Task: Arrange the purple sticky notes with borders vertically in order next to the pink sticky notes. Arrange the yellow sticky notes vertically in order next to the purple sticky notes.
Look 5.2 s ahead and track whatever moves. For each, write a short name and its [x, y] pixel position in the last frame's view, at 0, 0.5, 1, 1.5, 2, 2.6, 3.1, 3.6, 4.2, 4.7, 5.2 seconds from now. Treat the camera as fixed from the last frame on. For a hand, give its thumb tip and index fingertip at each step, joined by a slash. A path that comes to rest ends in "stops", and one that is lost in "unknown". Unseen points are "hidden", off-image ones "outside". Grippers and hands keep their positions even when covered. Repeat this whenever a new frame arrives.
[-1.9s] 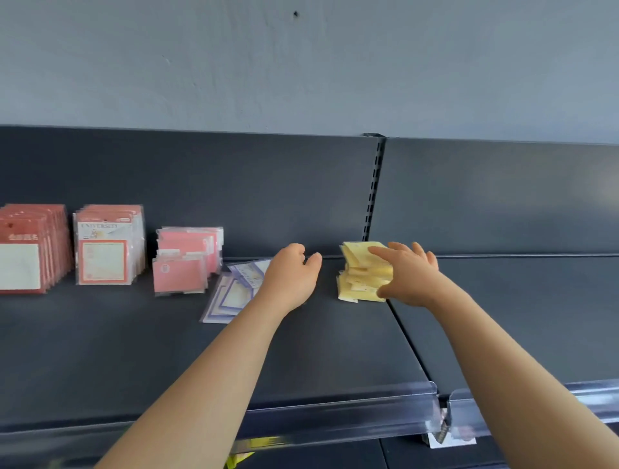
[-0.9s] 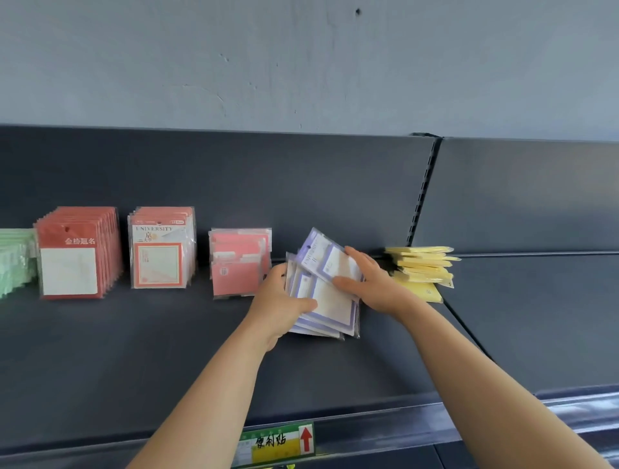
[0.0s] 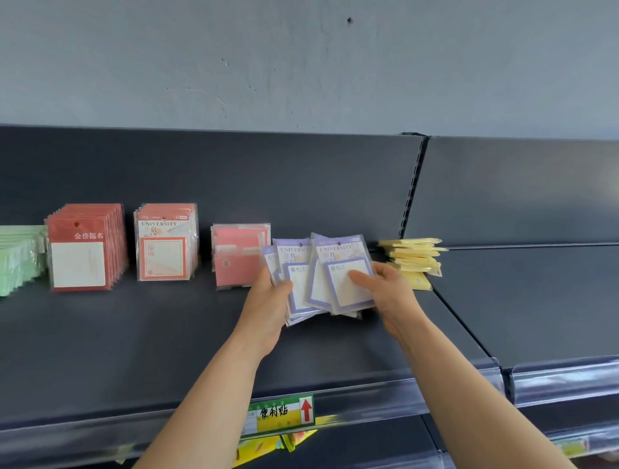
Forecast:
bunch of purple-bordered sticky note packs: [319, 278] [323, 275] [324, 272] [319, 237] [313, 238] stops
bunch of large yellow sticky note packs: [412, 249] [412, 249] [412, 249] [412, 249] [412, 249] [412, 249] [412, 249] [411, 246] [409, 257] [391, 292] [367, 298]
left hand: [293, 283]/[296, 257] [314, 261]/[304, 249] [311, 291]/[307, 259] [304, 257]/[297, 235] [298, 260]/[278, 234] [305, 249]/[299, 233] [365, 245]/[349, 234] [398, 236]/[398, 254] [398, 270]/[390, 251] [374, 286]/[360, 263] [352, 291]/[350, 273]
right hand: [350, 272]/[354, 268] [339, 270]/[344, 259] [338, 295]/[332, 264] [335, 255]/[334, 235] [328, 261]/[330, 241] [328, 260]/[332, 248] [419, 233]/[420, 219] [422, 245]/[414, 240] [425, 266]/[420, 248] [413, 288]/[406, 267] [395, 306]/[403, 304]

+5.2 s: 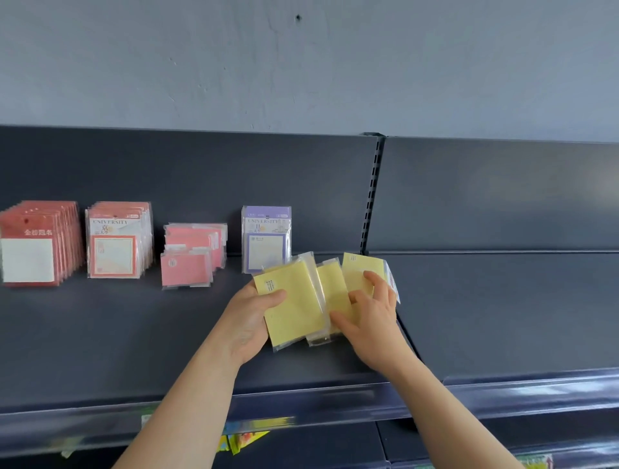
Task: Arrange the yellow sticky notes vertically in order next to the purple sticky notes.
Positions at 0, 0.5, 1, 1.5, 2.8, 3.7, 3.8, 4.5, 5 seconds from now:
bunch of large yellow sticky note packs: [302, 302] [286, 305] [264, 308] [262, 303] [270, 288] [266, 282] [266, 282] [270, 292] [282, 288]
left hand: [287, 294]/[289, 276] [260, 297]/[266, 285] [250, 297]/[256, 285] [248, 289]/[255, 278] [266, 287]/[277, 289] [257, 266]/[236, 248] [255, 268]/[257, 259] [259, 275]/[255, 262] [273, 256]/[250, 247]
right hand: [334, 311]/[345, 309] [346, 298]/[339, 303] [357, 283]/[356, 257] [302, 289]/[295, 302] [300, 282]/[292, 269] [300, 265]/[276, 261] [305, 267]/[281, 263] [347, 285]/[345, 282] [308, 288]/[307, 269]

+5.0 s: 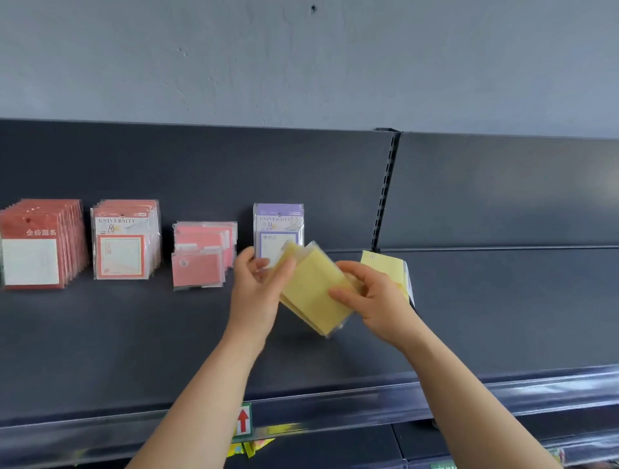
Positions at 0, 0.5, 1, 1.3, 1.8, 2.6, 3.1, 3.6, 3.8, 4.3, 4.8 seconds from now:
bunch of large yellow sticky note packs: [315, 289] [319, 301] [318, 241] [327, 228] [356, 238] [347, 243] [354, 239] [355, 227] stops
square yellow sticky note pack: [386, 269] [386, 269] [386, 269] [385, 272] [369, 295] [369, 295] [369, 295] [373, 276] [371, 245] [361, 248] [358, 247]
left hand: [296, 255]/[268, 246] [302, 301]/[289, 285] [301, 245]/[289, 236] [313, 229]/[298, 224] [343, 239]/[332, 229] [328, 247]/[320, 238] [355, 237]/[328, 218] [362, 269]/[348, 260] [358, 247]/[342, 239] [344, 257]/[333, 253] [340, 261]/[325, 262]
right hand: [330, 288]/[328, 268] [340, 315]/[355, 261] [386, 255]/[389, 240] [372, 269]/[366, 264] [374, 247]/[377, 229] [365, 259]/[366, 239] [377, 257]/[385, 244] [391, 269]/[396, 276] [391, 254]/[382, 250] [376, 242]/[380, 238] [371, 245]/[370, 243]

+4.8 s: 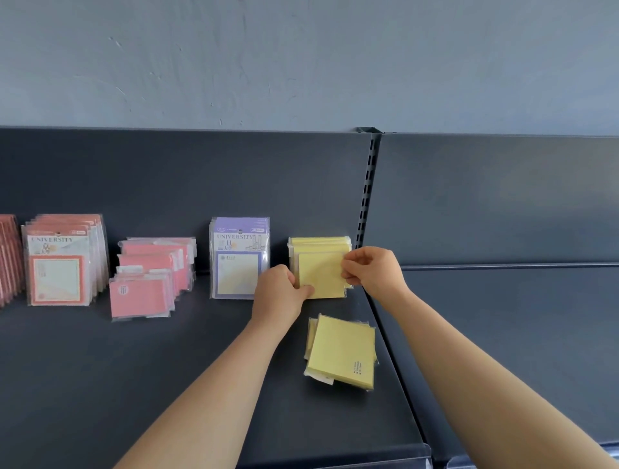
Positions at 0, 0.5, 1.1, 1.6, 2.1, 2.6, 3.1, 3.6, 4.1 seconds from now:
square yellow sticky note pack: [342, 352] [342, 352] [320, 378] [292, 305] [322, 286] stops
small yellow sticky note pack: hidden hidden hidden [325, 367] [325, 367] [325, 367] [326, 370] [301, 331] [320, 299]
small yellow sticky note pack: hidden hidden hidden [338, 338] [338, 338] [338, 338] [338, 339] [339, 300] [339, 286]
left hand: [311, 284]/[294, 285] [322, 289]/[300, 273] [315, 361]/[301, 340] [285, 282]/[290, 261] [302, 277]/[303, 259] [308, 278]/[293, 251] [327, 383]/[321, 331] [291, 337]/[296, 309] [320, 300]/[303, 281]
right hand: [348, 266]/[347, 263] [349, 291]/[357, 287] [358, 339]/[361, 320] [349, 321]/[346, 302] [338, 283]/[339, 281] [341, 293]/[354, 279] [354, 344]/[348, 340] [363, 301]/[359, 286] [353, 285]/[346, 273]

